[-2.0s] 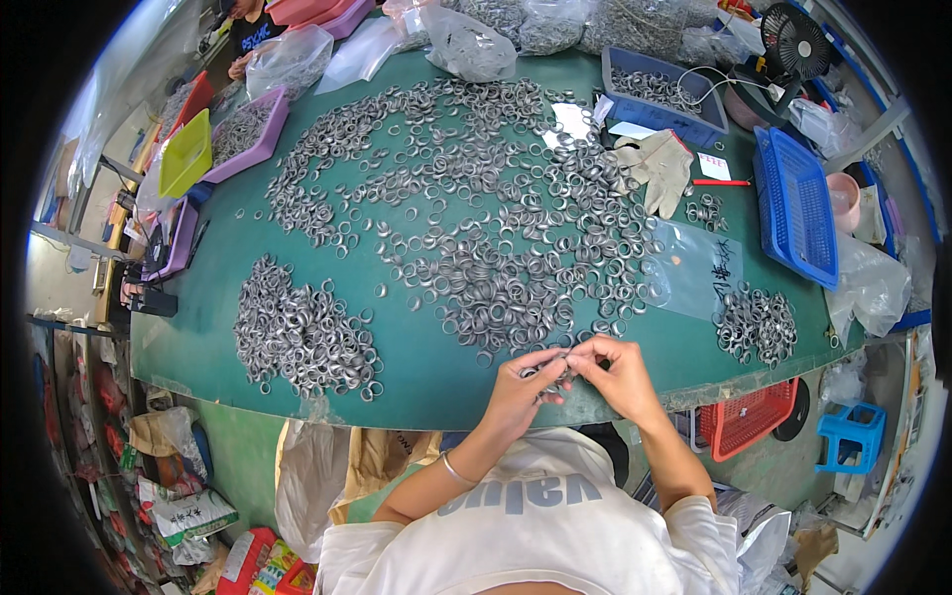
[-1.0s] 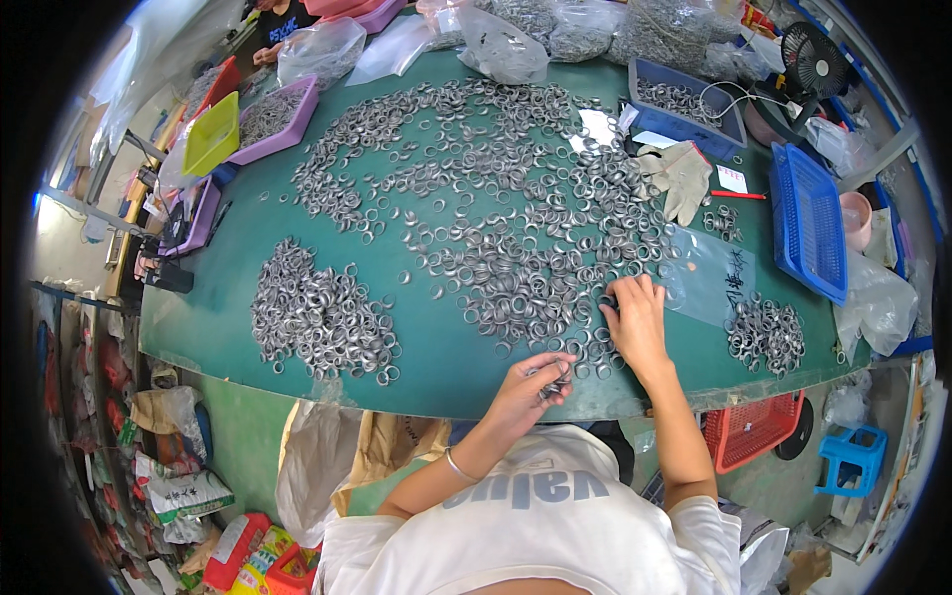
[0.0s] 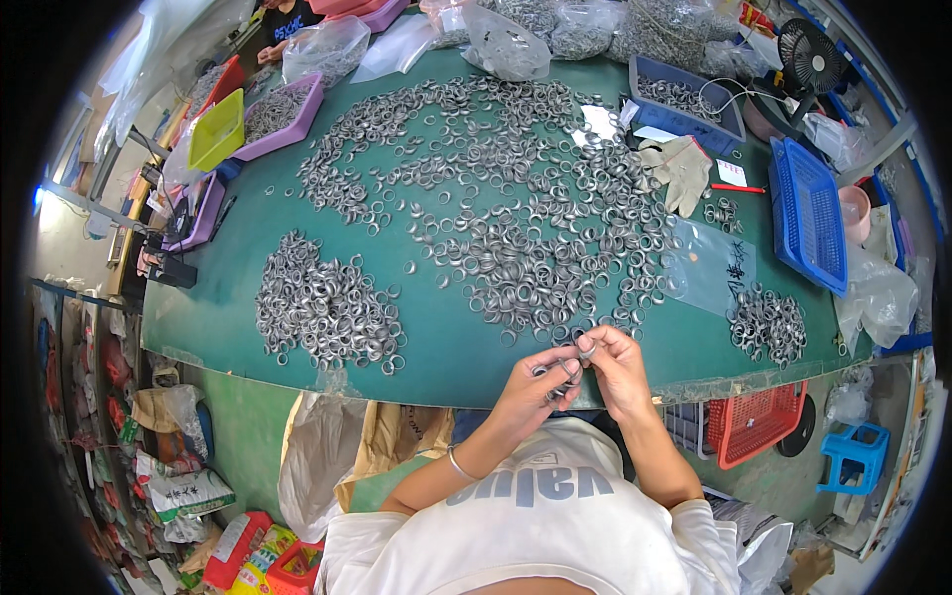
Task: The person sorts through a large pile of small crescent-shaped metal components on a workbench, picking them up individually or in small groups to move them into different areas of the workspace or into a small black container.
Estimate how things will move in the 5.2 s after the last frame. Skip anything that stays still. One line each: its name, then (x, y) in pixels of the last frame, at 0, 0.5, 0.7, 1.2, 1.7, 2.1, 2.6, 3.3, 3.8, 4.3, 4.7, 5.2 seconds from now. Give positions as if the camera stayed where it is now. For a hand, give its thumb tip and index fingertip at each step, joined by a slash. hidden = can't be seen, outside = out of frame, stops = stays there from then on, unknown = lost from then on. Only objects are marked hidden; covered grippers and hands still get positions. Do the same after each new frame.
handful of grey metal rings: (556, 382) (554, 375) (554, 380) (493, 366) (281, 287) (287, 290) hidden hidden hidden hidden hidden hidden
left hand: (575, 362)/(583, 354) (577, 370)/(586, 360) (571, 361)/(583, 364) (499, 341)/(513, 339) (285, 282)/(282, 270) (294, 287)/(290, 272) (288, 293)/(279, 280) (330, 312)/(296, 301) (330, 323)/(301, 302) (407, 333)/(400, 307) (413, 329)/(403, 301) (504, 289)/(496, 248)
right hand: (580, 342)/(578, 344) (584, 358)/(584, 349) (582, 361)/(575, 345) (573, 355)/(565, 345) (559, 361)/(552, 354) (544, 364)/(537, 355) (383, 349)/(397, 287) (353, 305)/(358, 265) (409, 345)/(405, 290) (540, 345)/(528, 314) (553, 298)/(555, 269) (591, 301)/(595, 279)

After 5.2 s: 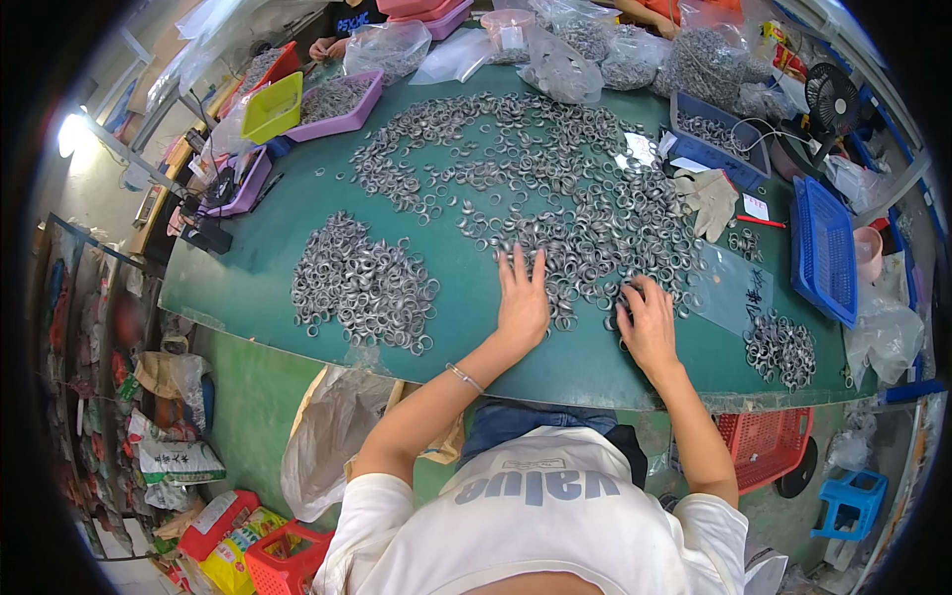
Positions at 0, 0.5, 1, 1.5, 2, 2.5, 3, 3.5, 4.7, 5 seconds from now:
left hand: (539, 291)/(537, 252) (565, 299)/(557, 258) (586, 348)/(602, 349) (592, 352)/(607, 348) (600, 360)/(615, 356) (591, 347)/(608, 347) (600, 352)/(609, 340) (590, 361)/(605, 354) stops
right hand: (620, 309)/(626, 288) (642, 306)/(643, 302) (651, 303)/(648, 292) (646, 300)/(646, 296) (649, 301)/(653, 298) (615, 341)/(621, 334) (630, 324)/(629, 324) (621, 311)/(626, 309) (624, 353)/(626, 341) (633, 334)/(638, 329)

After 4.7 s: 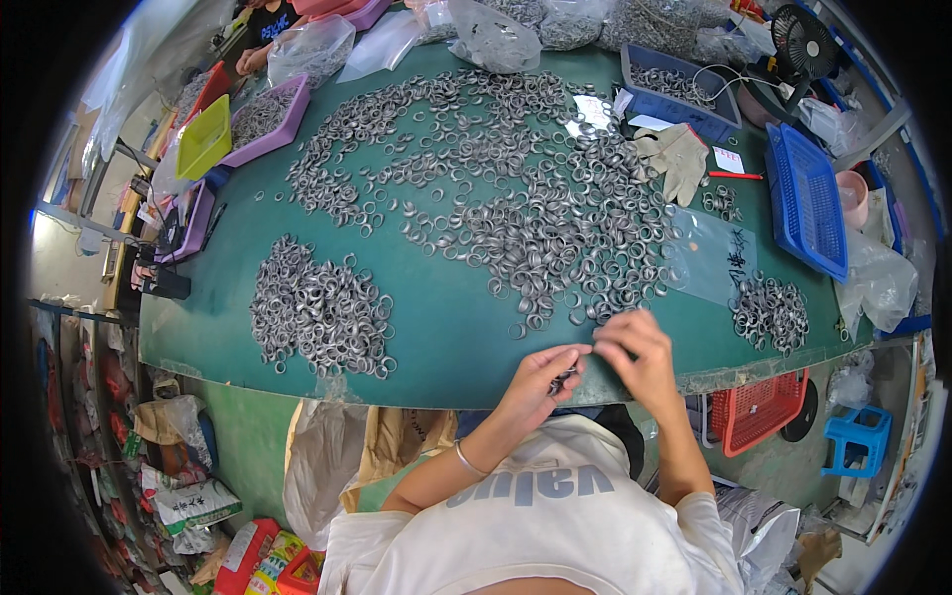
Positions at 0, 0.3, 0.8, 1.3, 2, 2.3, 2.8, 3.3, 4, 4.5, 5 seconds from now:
right hand: (600, 347)/(600, 335) (608, 323)/(612, 318) (598, 313)/(602, 305) (577, 363)/(582, 357) (586, 354)/(587, 349) (630, 326)/(634, 316) (614, 343)/(619, 339) (632, 299)/(634, 289) (608, 351)/(609, 343) (613, 335)/(619, 330) (634, 289)/(637, 279)

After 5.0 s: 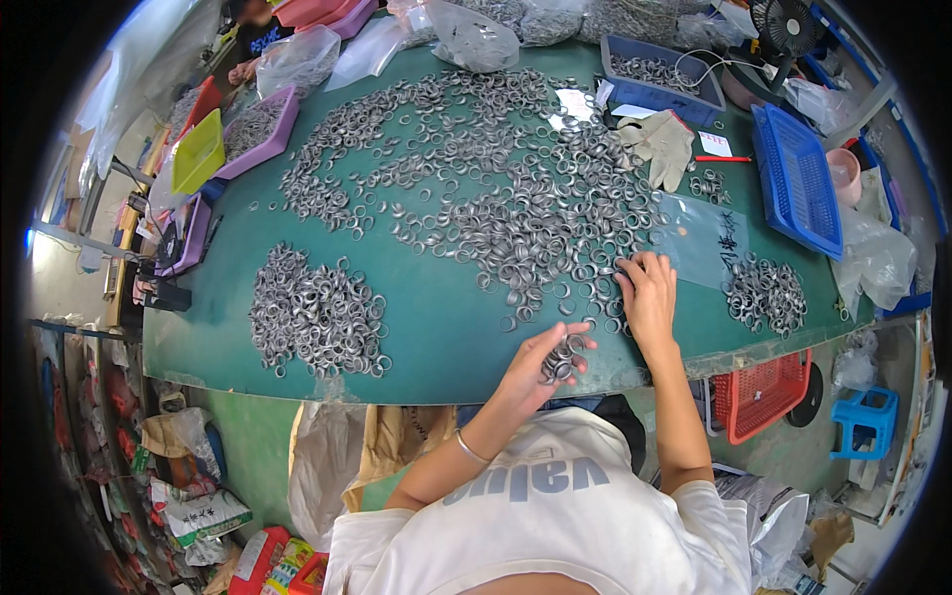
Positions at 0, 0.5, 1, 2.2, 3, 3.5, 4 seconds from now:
handful of grey metal rings: (561, 358) (559, 356) (557, 358) (536, 368) (507, 370) (285, 268) hidden
small grey metal ring: hidden (583, 326) (586, 328) (560, 341) hidden hidden hidden
left hand: (567, 332)/(584, 327) (553, 326)/(577, 325) (550, 329)/(574, 325) (543, 333)/(559, 343) (504, 335)/(514, 337) (302, 253)/(294, 252) (328, 261)/(329, 256)
right hand: (623, 278)/(625, 268) (590, 338)/(594, 329) (587, 354)/(582, 341) (577, 337)/(564, 345) (546, 361)/(544, 352) (550, 350)/(546, 345) (550, 348)/(546, 344)

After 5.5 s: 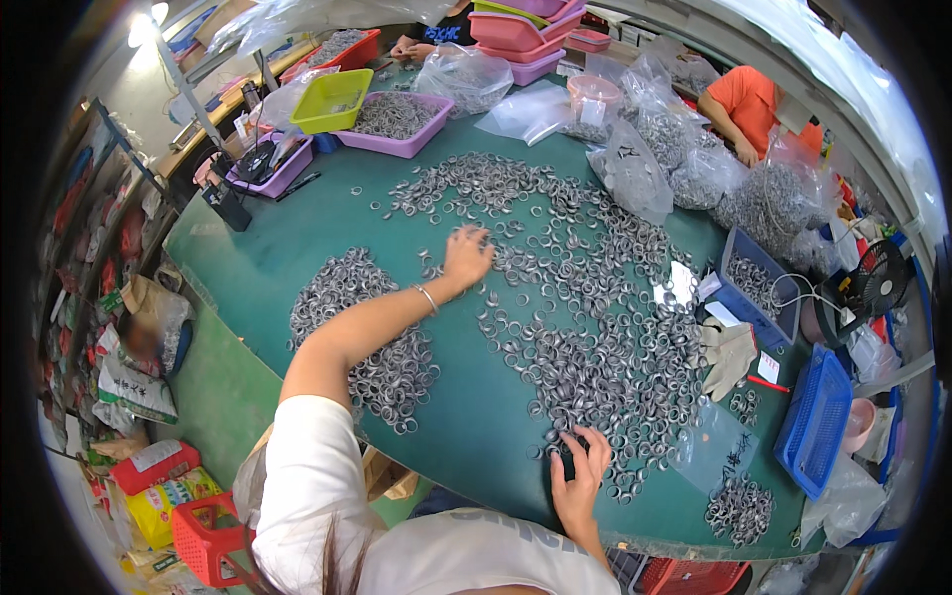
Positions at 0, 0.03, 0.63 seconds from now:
left hand: (491, 248)/(483, 232) (501, 254)/(494, 237) (563, 327)/(565, 291)

